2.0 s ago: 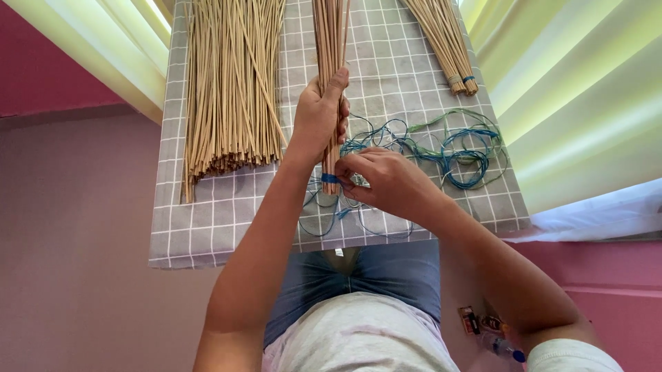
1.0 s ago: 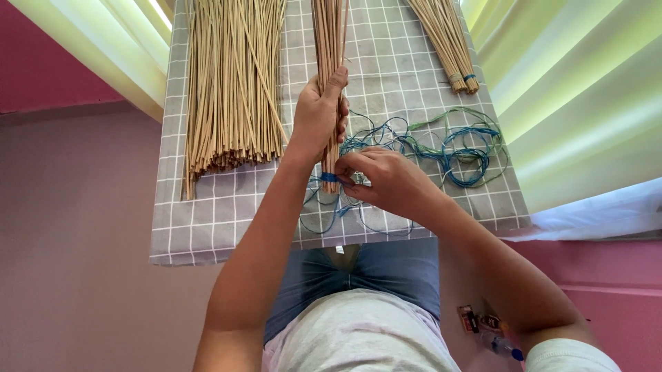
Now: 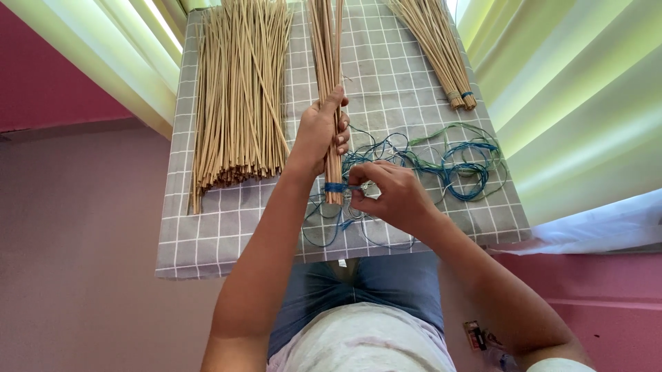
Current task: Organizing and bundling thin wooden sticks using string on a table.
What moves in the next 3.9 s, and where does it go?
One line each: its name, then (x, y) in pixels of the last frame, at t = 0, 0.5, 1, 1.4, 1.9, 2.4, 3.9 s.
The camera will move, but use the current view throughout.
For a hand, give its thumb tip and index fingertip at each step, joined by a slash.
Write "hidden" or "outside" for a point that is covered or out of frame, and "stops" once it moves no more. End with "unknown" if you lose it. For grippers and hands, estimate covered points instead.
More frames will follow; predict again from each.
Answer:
left hand: (337, 86)/(343, 104) (337, 89)/(341, 104) (338, 89)/(342, 103) (337, 92)/(343, 105) (336, 93)/(343, 106) (337, 92)/(343, 105) (338, 77)/(346, 91)
right hand: (348, 193)/(352, 181) (347, 183)/(343, 174) (345, 184)/(338, 177) (342, 186)/(336, 179) (341, 189)/(335, 180) (344, 188)/(337, 179) (356, 160)/(363, 155)

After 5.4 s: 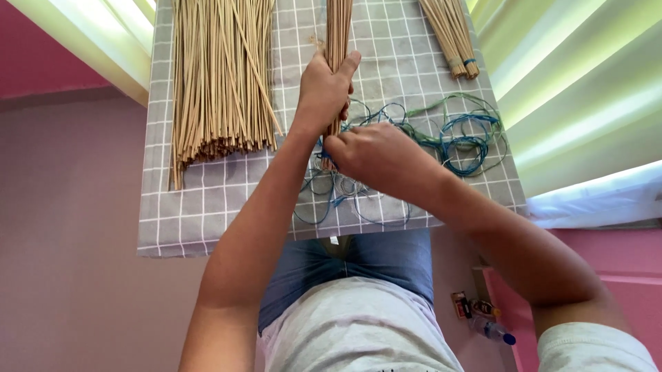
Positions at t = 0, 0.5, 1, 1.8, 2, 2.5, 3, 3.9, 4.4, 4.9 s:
bundle of thin reddish-brown sticks: (337, 46) (312, 36) (286, 26) outside outside outside outside outside (107, 0) (129, 11)
blue binding string: (326, 155) (328, 143) (335, 126) (272, 81) (278, 94) (328, 114) (301, 106) (348, 126) (328, 128) (311, 132)
left hand: (355, 56)/(347, 64) (331, 41)/(329, 53) (299, 14)/(307, 30) outside outside/(160, 2) (225, 1)/(233, 4) (169, 4)/(179, 10) (245, 23)/(248, 19) (166, 14)/(171, 14) (181, 22)/(187, 17)
right hand: (339, 151)/(345, 150) (351, 138)/(351, 131) (346, 122)/(325, 113) (377, 130)/(376, 125) (416, 117)/(413, 114) (344, 134)/(339, 130) (401, 149)/(392, 139) (318, 128)/(325, 73) (331, 131)/(330, 125) (313, 133)/(314, 132)

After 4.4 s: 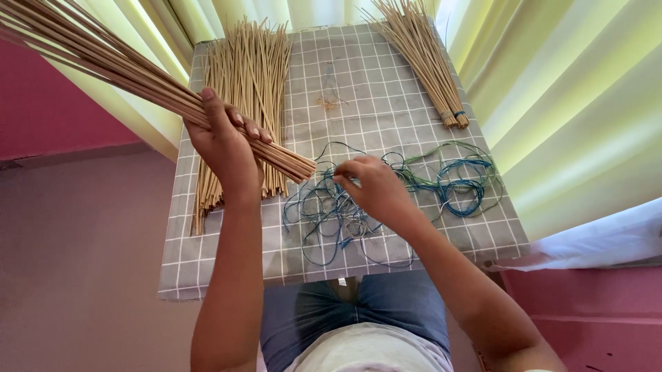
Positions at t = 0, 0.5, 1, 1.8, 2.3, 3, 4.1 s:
bundle of thin reddish-brown sticks: (160, 89) (175, 95) (276, 94) (278, 81) (223, 78) (239, 105) hidden
blue binding string: (333, 178) (318, 181) (398, 182) hidden hidden hidden hidden
left hand: (203, 96)/(206, 95) (214, 101)/(218, 95) (299, 109)/(306, 123) (299, 83)/(301, 107) (234, 95)/(224, 103) (249, 114)/(227, 99) (249, 112)/(231, 104)
right hand: (337, 180)/(335, 175) (320, 182)/(321, 181) (420, 182)/(412, 169) (301, 180)/(304, 182) (261, 138)/(274, 141) (261, 117)/(268, 112) (274, 143)/(277, 148)

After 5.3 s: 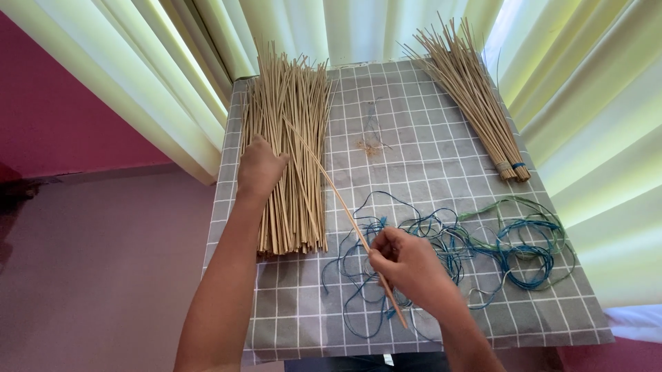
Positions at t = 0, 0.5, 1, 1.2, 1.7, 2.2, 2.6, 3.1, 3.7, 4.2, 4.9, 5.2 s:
single thin wooden stick: (336, 193) (349, 134) (324, 152) hidden hidden hidden hidden hidden hidden hidden hidden hidden
left hand: (285, 158)/(261, 147) (278, 154)/(256, 144) (292, 156)/(272, 146) (296, 155)/(276, 147) (304, 147)/(281, 152) (289, 146)/(272, 137) (297, 156)/(281, 136) (294, 153)/(281, 136) (267, 147)/(251, 146) (297, 154)/(266, 136) (280, 145)/(258, 135) (275, 146)/(256, 140)
right hand: (371, 261)/(373, 259) (360, 190)/(360, 192) (321, 193)/(327, 195) (326, 190)/(330, 190) (307, 172)/(306, 156) (297, 182)/(304, 161) (291, 186)/(301, 163) (299, 180)/(307, 161) (299, 178)/(311, 159) (301, 183)/(313, 161) (313, 173)/(321, 159) (319, 178)/(327, 158)

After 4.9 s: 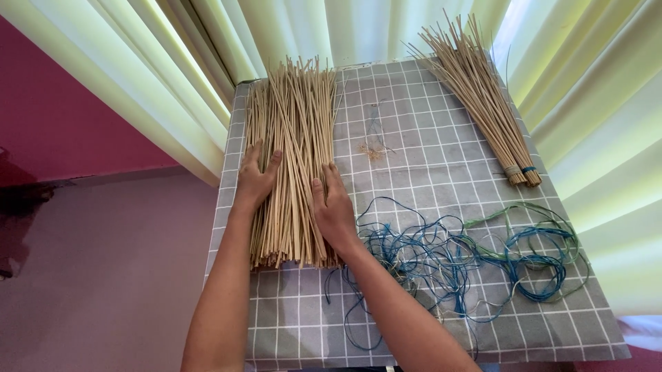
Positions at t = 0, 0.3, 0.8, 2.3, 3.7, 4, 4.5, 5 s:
left hand: (283, 150)/(261, 139) (278, 151)/(259, 144) (326, 172)/(337, 168) (348, 211)/(340, 206) (332, 199)/(326, 189) (326, 192)/(319, 184) (322, 189)/(314, 187) (339, 190)/(333, 185)
right hand: (316, 179)/(325, 163) (322, 183)/(331, 162) (351, 174)/(344, 162) (345, 264)/(350, 240) (337, 249)/(335, 228) (349, 196)/(356, 191) (339, 192)/(346, 188) (351, 187)/(351, 183)

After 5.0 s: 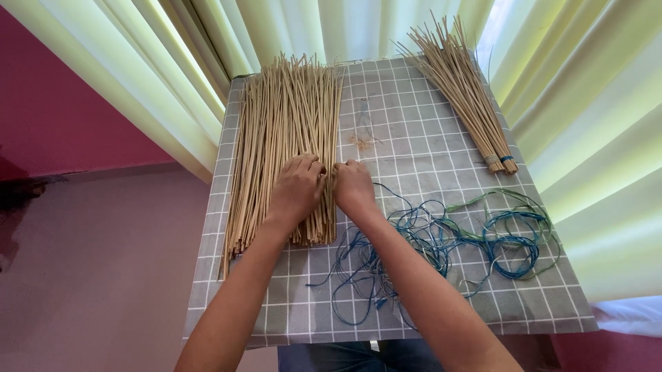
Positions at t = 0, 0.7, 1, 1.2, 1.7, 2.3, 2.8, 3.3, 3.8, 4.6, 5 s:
stick bundle tied with gray string: (456, 100) (456, 100) (456, 100) (456, 100) (464, 97) (471, 97) (378, 163) (355, 171) (376, 174) (366, 166) (312, 159)
left hand: (325, 176)/(320, 172) (357, 196)/(361, 186) (385, 242)/(388, 231) (380, 241)/(382, 232) (380, 241)/(381, 236) (381, 244)/(382, 240) (390, 208)/(423, 185) (376, 197)/(392, 204) (379, 204)/(393, 204) (374, 193)/(384, 198) (348, 185)/(352, 183)
right hand: (337, 176)/(337, 172) (471, 121)/(474, 133) (470, 143)/(497, 146) (491, 128)/(505, 140) (480, 146)/(498, 141) (480, 142)/(500, 137) (420, 241)/(407, 241) (411, 280)/(401, 269) (400, 298)/(390, 289) (388, 281)/(391, 266) (406, 243)/(389, 246)

